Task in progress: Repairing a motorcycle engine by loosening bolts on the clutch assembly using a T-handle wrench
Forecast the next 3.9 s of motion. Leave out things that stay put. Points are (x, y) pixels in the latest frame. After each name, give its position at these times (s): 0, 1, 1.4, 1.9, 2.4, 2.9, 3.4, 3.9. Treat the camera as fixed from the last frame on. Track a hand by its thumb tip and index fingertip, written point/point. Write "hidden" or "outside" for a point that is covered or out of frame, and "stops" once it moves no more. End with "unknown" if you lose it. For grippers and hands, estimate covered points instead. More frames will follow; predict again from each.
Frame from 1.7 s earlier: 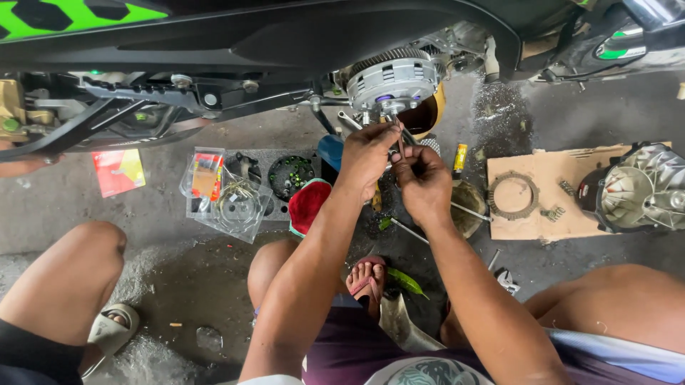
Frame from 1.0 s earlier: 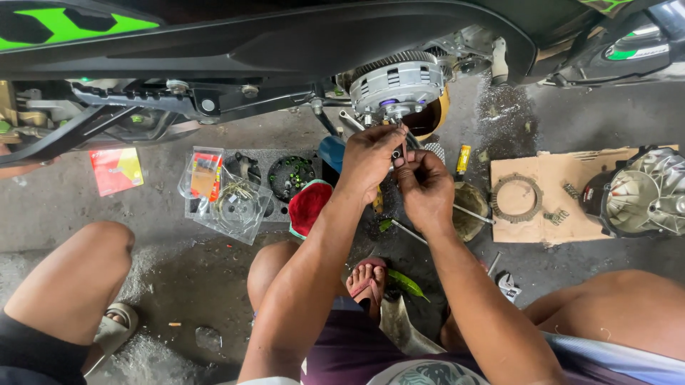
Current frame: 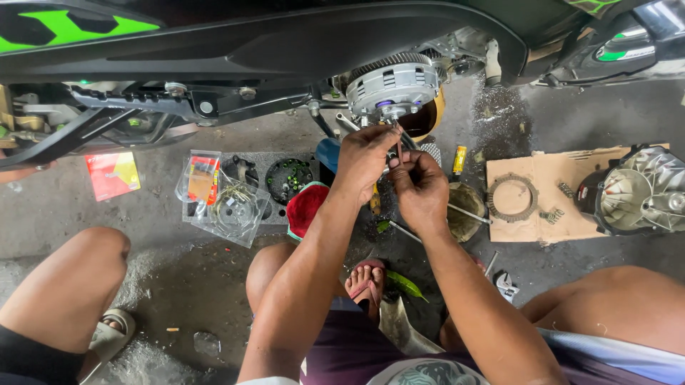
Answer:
left hand: (401, 129)/(400, 129) (403, 130)/(398, 133) (401, 127)/(396, 130) (397, 115)/(395, 124) (401, 116)/(398, 125) (398, 118)/(402, 127) (396, 117)/(397, 129) (402, 121)/(405, 123)
right hand: (394, 159)/(397, 160) (398, 157)/(399, 161) (399, 156)/(394, 163) (402, 155)/(393, 164) (396, 154)/(395, 158) (403, 152)/(395, 161) stops

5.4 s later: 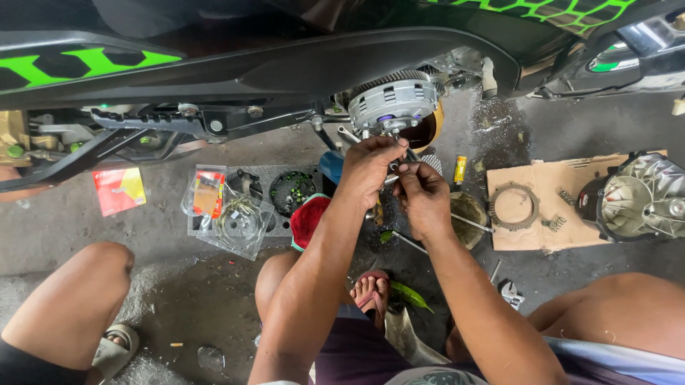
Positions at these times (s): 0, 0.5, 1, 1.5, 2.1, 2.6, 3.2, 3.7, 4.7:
left hand: (406, 140)/(399, 144) (406, 139)/(403, 144) (402, 139)/(405, 140) (403, 139)/(402, 141) (407, 138)/(402, 141) (407, 139)/(404, 142) (400, 132)/(397, 142) stops

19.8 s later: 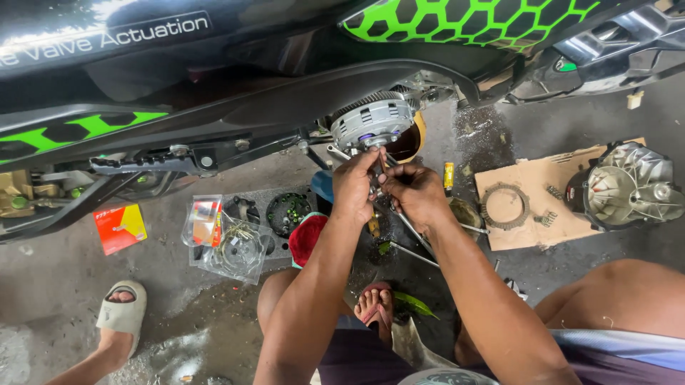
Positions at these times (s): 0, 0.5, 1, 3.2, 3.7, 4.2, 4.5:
small metal socket wrench: (376, 187) (379, 191) (381, 189) hidden hidden (399, 163) (404, 178)
right hand: (382, 182)/(385, 177) (381, 182)/(384, 174) (383, 184)/(386, 179) (662, 103)/(644, 105) (501, 238)/(491, 236) (475, 274)/(473, 268) (476, 280)/(478, 271)

